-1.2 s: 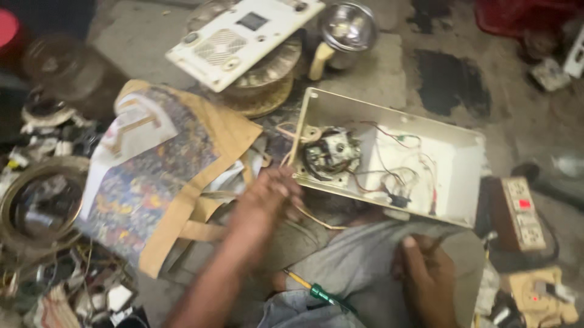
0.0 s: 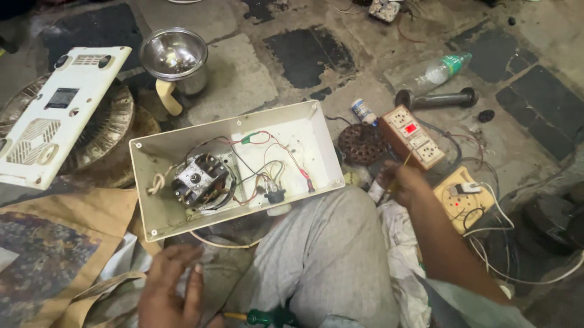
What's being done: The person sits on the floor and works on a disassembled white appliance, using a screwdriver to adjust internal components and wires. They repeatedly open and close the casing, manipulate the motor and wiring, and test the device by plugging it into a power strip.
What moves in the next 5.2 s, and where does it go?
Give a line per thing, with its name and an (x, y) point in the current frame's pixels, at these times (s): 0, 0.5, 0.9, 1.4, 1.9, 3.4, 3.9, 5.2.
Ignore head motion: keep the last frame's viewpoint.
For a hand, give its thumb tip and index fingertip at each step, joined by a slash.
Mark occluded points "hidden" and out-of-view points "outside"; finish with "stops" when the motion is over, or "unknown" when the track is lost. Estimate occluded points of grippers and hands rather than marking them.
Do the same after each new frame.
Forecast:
yellow screwdriver: (394, 179) (398, 162) (409, 157) (446, 155) (243, 182) (197, 189) (213, 186) (241, 160)
white appliance casing with motor: (235, 171) (235, 171) (235, 171) (235, 171) (245, 159) (234, 159) (235, 159) (253, 152)
cream power cord: (219, 244) (219, 244) (219, 244) (219, 244) (219, 244) (219, 244) (219, 244) (183, 220)
left hand: (196, 266)/(197, 250) (215, 266)/(219, 250) (215, 268)/(217, 254) (163, 247)/(162, 234) (155, 199)/(154, 193) (159, 191)/(162, 187) (165, 190)/(165, 187) (207, 183)/(197, 170)
right hand: (386, 163)/(383, 159) (385, 163)/(381, 163) (396, 157)/(392, 152) (439, 147)/(436, 146) (247, 188)/(241, 171) (203, 189)/(193, 184) (247, 194)/(218, 187) (241, 162)/(240, 152)

